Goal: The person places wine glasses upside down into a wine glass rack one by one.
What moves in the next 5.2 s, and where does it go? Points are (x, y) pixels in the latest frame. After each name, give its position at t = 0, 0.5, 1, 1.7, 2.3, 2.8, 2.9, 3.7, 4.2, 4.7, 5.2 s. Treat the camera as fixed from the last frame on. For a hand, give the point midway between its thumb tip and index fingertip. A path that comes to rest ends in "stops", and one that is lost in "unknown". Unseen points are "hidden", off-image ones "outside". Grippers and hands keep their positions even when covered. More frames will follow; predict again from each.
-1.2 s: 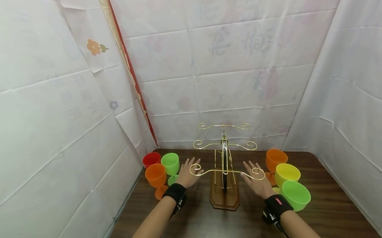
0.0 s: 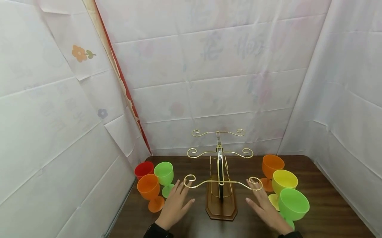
orange plastic wine glass: (150, 191) (150, 191) (150, 191) (150, 191) (149, 189) (149, 188) (148, 189) (155, 194) (179, 205) (206, 209) (227, 213)
left hand: (188, 191) (173, 198) (134, 189) (136, 195) (142, 192) (146, 190) (145, 190) (154, 198) (176, 209) (203, 211) (220, 216)
right hand: (242, 190) (245, 194) (247, 194) (248, 197) (250, 201) (250, 201) (250, 201) (248, 203) (243, 207) (235, 210) (226, 210)

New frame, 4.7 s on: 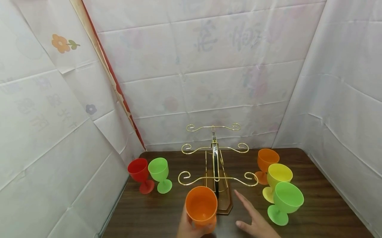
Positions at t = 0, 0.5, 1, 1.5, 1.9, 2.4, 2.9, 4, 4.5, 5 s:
orange plastic wine glass: (202, 207) (223, 210) (224, 210) (223, 219) (218, 223) (216, 221) (215, 222) (217, 214) stops
left hand: (199, 209) (216, 213) (216, 215) (209, 216) (208, 217) (210, 221) (212, 224) (212, 218) (210, 215) (207, 218)
right hand: (231, 207) (221, 208) (220, 211) (219, 218) (215, 232) outside outside (219, 221) (216, 219) unknown

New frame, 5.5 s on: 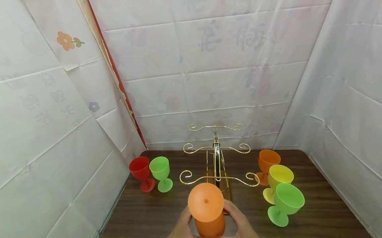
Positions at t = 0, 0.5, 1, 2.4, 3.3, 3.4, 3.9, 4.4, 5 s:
orange plastic wine glass: (208, 212) (183, 198) (172, 193) (187, 180) (196, 187) (194, 187) (188, 186) (186, 185) (190, 184)
left hand: (202, 218) (180, 205) (169, 199) (182, 185) (191, 193) (190, 193) (184, 191) (182, 190) (186, 190)
right hand: (211, 220) (210, 194) (206, 187) stops

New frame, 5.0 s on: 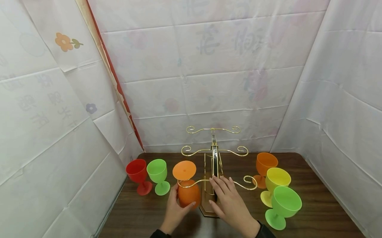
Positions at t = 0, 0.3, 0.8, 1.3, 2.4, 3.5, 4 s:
left hand: (184, 192) (184, 195) (184, 193) (175, 196) (151, 181) (153, 176) (154, 175)

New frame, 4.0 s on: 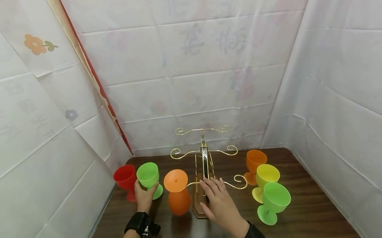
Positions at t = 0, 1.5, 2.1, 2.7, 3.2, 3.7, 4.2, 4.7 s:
green plastic wine glass: (149, 178) (151, 199) (152, 211) (173, 216) (182, 216) (196, 216) (205, 218) (206, 230)
left hand: (144, 180) (146, 202) (147, 213) (166, 216) (177, 216) (189, 215) (198, 219) (183, 209)
right hand: (196, 194) (196, 194) (196, 194) (196, 193) (199, 194) (201, 218) (201, 217) (204, 232)

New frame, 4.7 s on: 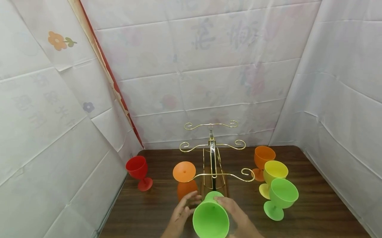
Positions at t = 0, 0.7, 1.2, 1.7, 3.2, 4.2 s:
green plastic wine glass: (211, 218) (207, 216) (207, 217) (205, 211) (208, 211) (181, 204)
left hand: (190, 199) (202, 216) (201, 220) (196, 212) (198, 215) (176, 210)
right hand: (210, 221) outside outside unknown

